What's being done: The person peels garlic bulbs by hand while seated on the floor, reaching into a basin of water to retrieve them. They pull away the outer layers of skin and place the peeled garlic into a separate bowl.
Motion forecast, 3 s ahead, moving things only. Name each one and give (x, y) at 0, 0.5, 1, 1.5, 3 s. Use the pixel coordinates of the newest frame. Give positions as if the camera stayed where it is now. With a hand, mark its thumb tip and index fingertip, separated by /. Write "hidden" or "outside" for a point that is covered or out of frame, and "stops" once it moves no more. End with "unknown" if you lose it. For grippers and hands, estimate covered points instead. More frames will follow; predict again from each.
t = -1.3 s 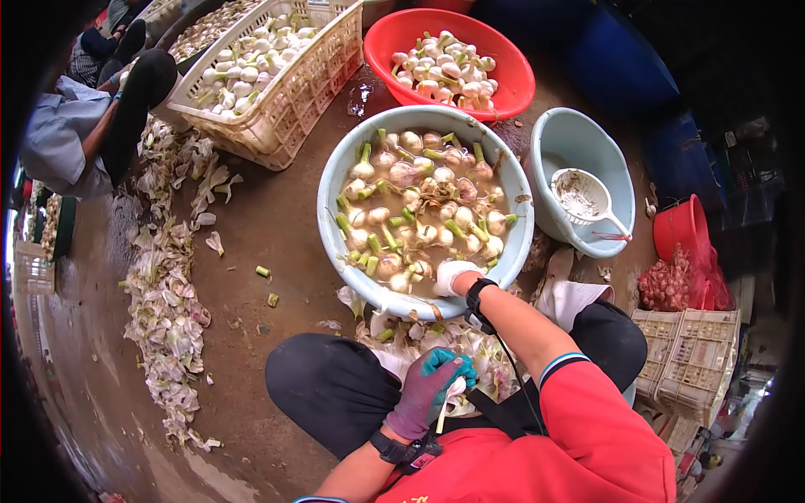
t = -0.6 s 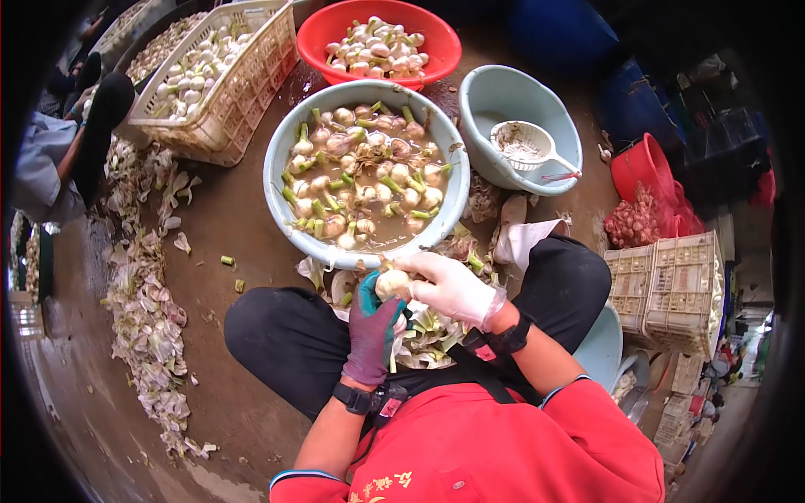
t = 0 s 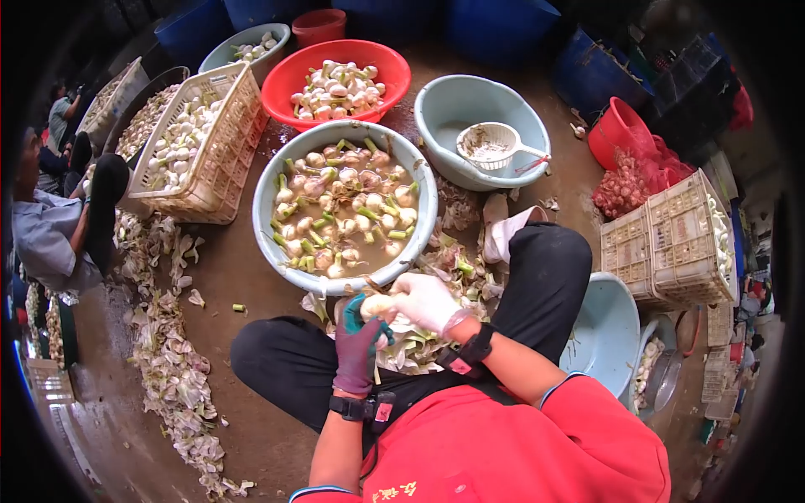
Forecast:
garlic bulb with long pale stem: (381, 340) (378, 348) (382, 373) (380, 369) (386, 359)
round white garlic bulb: (377, 308) (380, 311) (391, 334) stops
left hand: (379, 320)/(367, 296) (367, 315)/(388, 316) (389, 340)/(403, 326) (393, 340)/(401, 330) (375, 321)/(384, 334)
right hand: (394, 297)/(399, 294) (398, 309)/(391, 302) (404, 319)/(401, 323) (399, 335)/(401, 329) (386, 338)/(378, 327)

